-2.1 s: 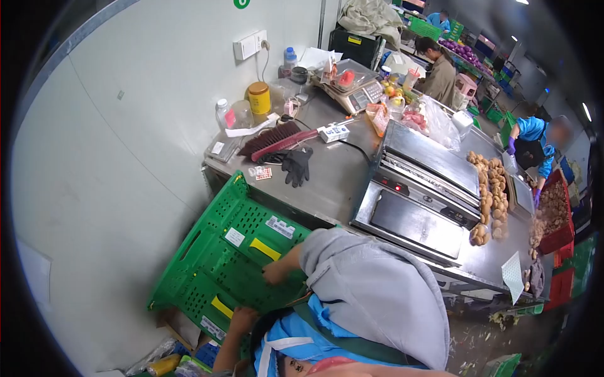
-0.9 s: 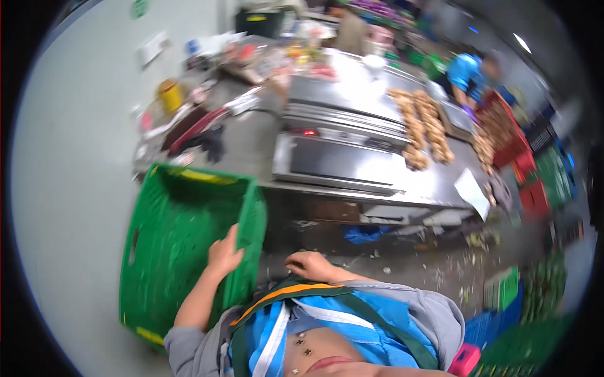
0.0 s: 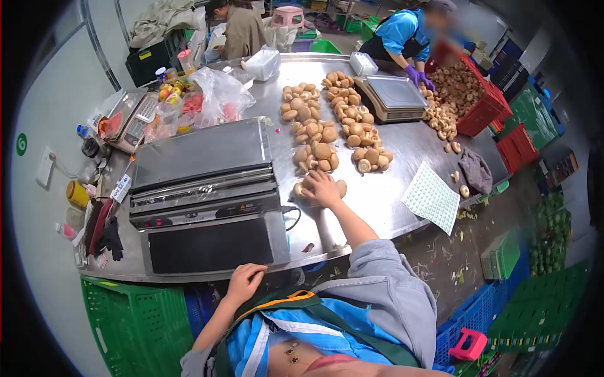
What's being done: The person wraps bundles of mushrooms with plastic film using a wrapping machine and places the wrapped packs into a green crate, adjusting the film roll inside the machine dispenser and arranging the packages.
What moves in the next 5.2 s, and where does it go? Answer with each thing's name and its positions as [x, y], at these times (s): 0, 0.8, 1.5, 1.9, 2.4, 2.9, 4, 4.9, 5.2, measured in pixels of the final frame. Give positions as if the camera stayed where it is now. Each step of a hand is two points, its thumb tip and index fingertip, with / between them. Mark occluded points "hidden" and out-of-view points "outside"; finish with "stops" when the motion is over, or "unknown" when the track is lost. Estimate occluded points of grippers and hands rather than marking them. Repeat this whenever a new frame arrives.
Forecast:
tray of brown mushrooms: [320, 188] [342, 178] [185, 161] [184, 163] [184, 163] [184, 163] [184, 163] [176, 183] [163, 184]
left hand: [262, 274]/[264, 270] [337, 192]/[325, 161] [168, 170]/[161, 148] [129, 202]/[132, 187] [137, 237]/[141, 246] [127, 228]/[129, 232] [136, 197]/[145, 194] [150, 167]/[158, 167] [134, 175]/[144, 180]
right hand: [305, 191]/[307, 177] [354, 175]/[368, 161] [191, 155]/[209, 136] [226, 167]/[228, 148] [283, 227]/[288, 223] [263, 182]/[268, 180] [217, 185]/[202, 182] [193, 149]/[192, 154] [180, 157]/[181, 164]

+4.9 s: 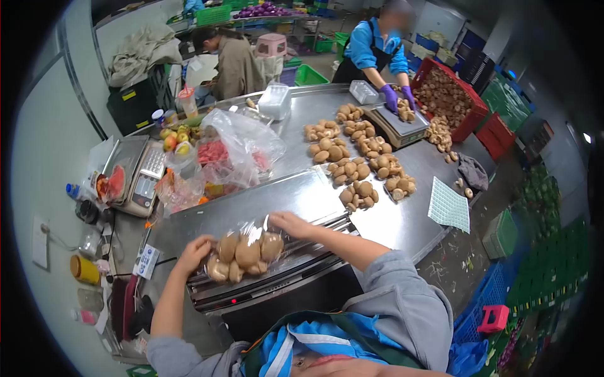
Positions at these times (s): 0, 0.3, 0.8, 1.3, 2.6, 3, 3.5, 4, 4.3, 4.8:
tray of brown mushrooms: [243, 254] [245, 264] [282, 315] [301, 337] outside outside hidden hidden hidden outside
tray of brown mushrooms: [359, 195] [359, 195] [359, 195] [359, 195] [359, 195] [359, 195] [358, 197] [394, 228] [402, 215] [257, 220]
left hand: [209, 244]/[216, 240] [209, 265]/[217, 265] [242, 326]/[249, 332] [271, 357]/[272, 355] outside outside [221, 323]/[214, 318] [395, 229]/[382, 214] [402, 215]/[389, 202] [251, 215]/[235, 209]
right hand: [270, 217]/[263, 221] [280, 235]/[272, 239] [317, 300]/[315, 301] [329, 331]/[326, 332] outside/[229, 366] [327, 304]/[327, 293] [360, 192]/[361, 181] [406, 218]/[411, 212] [410, 212]/[415, 202] [264, 214]/[278, 193]

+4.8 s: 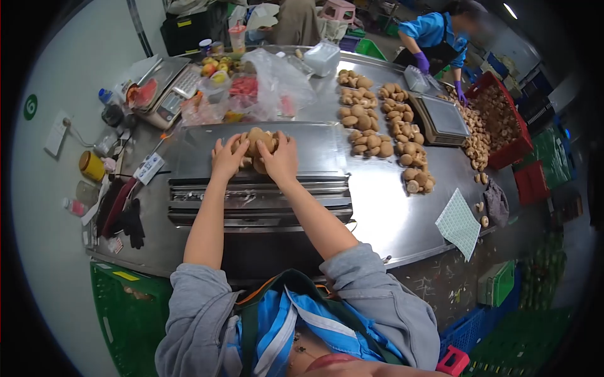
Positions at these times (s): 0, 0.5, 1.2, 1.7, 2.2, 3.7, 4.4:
tray of brown mushrooms: [255, 150] [234, 153] [234, 153] [234, 153] [233, 178] [264, 300] [130, 315]
left hand: [250, 143]/[239, 134] [170, 194]/[180, 189] [174, 107]/[181, 105] [167, 101]/[172, 101] [200, 167]/[205, 167] [243, 290]/[252, 292] [119, 322]/[120, 311]
right hand: [261, 143]/[283, 130] [299, 192]/[287, 177] [295, 97]/[290, 98] [277, 82]/[274, 83] [262, 152]/[261, 159] [258, 300]/[256, 301] [146, 344]/[124, 313]

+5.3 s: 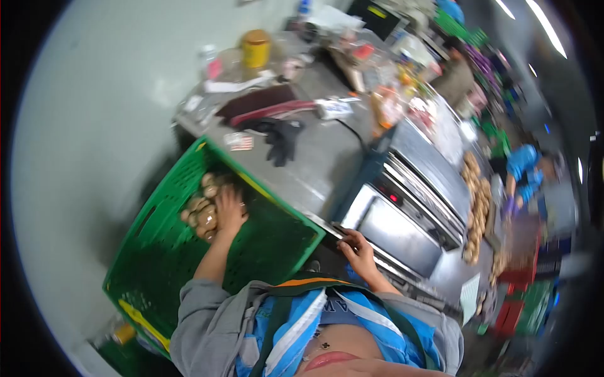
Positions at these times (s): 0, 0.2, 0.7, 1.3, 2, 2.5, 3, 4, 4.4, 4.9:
tray of brown mushrooms: [466, 213] [466, 213] [466, 213] [463, 227] [461, 268] [457, 188] [447, 173] [431, 172] [451, 187] [406, 236]
left hand: [247, 216]/[239, 190] [241, 196]/[228, 180] [428, 245]/[431, 243] [434, 248]/[438, 247] [459, 275]/[467, 257] [453, 195]/[460, 171] [411, 164]/[421, 163] [429, 145]/[428, 143] [450, 159]/[442, 167] [397, 217]/[392, 219]
right hand: [341, 245]/[344, 232] [377, 254]/[382, 242] [471, 239]/[474, 237] [467, 223]/[471, 220] [467, 272]/[470, 275] [464, 196]/[473, 191] [458, 217]/[459, 206] [455, 172]/[450, 169] [478, 193]/[466, 192] [426, 250]/[420, 253]

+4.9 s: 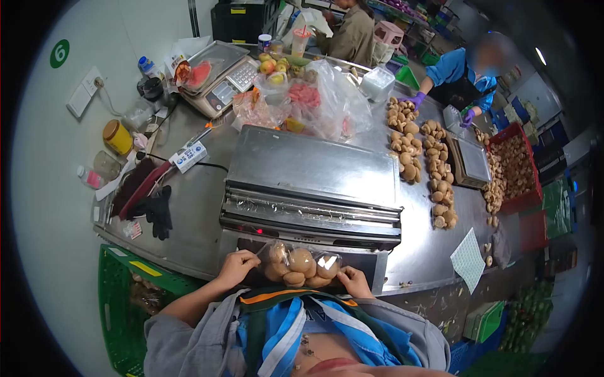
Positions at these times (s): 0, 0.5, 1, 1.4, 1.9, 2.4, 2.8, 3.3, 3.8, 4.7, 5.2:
tray of brown mushrooms: [299, 266] [300, 301] [293, 337] [183, 352] [144, 326] stops
tray of brown mushrooms: [409, 168] [409, 168] [409, 168] [409, 168] [409, 168] [409, 168] [409, 217] stops
steel film wrapping machine with hinged lid: [311, 209] [311, 209] [311, 209] [311, 209] [311, 209] [311, 209] [311, 209] [316, 211] [326, 212] [309, 212] [309, 212]
yellow roll of plastic film: hidden hidden hidden hidden hidden hidden hidden hidden [328, 183] [301, 171] [300, 173]
left hand: [260, 259]/[259, 260] [279, 304]/[279, 309] [301, 349]/[308, 344] outside/[158, 359] [127, 329]/[133, 322] [108, 313]/[106, 310] [287, 273]/[291, 271] [322, 201]/[322, 196] [333, 116]/[333, 109] [261, 164]/[281, 155] [262, 187]/[270, 183]
right hand: [338, 270]/[335, 274] [314, 307]/[310, 301] [317, 345]/[302, 321] [187, 351]/[181, 338] [154, 345]/[150, 336] [151, 365]/[133, 353] [417, 222]/[414, 217] [403, 212]/[400, 202] [397, 160]/[419, 145] [357, 188]/[354, 167] [337, 193]/[334, 192]

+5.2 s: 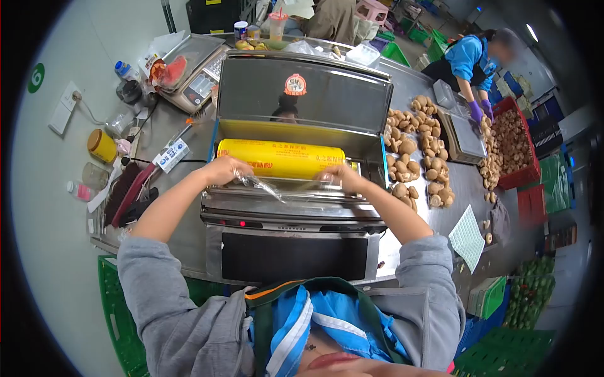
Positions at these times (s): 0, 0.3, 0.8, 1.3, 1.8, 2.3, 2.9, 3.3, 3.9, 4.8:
tray of brown mushrooms: [404, 196] [404, 196] [404, 196] [404, 196] [404, 196] [404, 196] [404, 196] [404, 196] [402, 199] [402, 224]
steel film wrapping machine with hinged lid: [294, 200] [294, 200] [294, 200] [290, 187] [289, 186] [292, 196] [297, 193] [298, 194] [296, 199] [296, 199]
scrap of clear plastic film: [285, 188] [301, 235] [280, 273] hidden hidden hidden hidden hidden hidden hidden
left hand: [243, 180]/[251, 174] [250, 259]/[259, 258] [284, 277]/[278, 263] [237, 320]/[238, 323] [224, 295]/[221, 288] [197, 176]/[199, 173] [200, 175]/[205, 171] [202, 177]/[205, 175] [179, 198]/[181, 193] [417, 234]/[415, 209]
right hand: [321, 179]/[318, 179] [371, 230]/[364, 236] [283, 283]/[275, 265] [331, 72]/[343, 59] [355, 74]/[366, 70] [343, 215]/[344, 201] [279, 187]/[279, 182] [278, 188]/[278, 184] [414, 225]/[415, 221] [427, 230]/[435, 224]

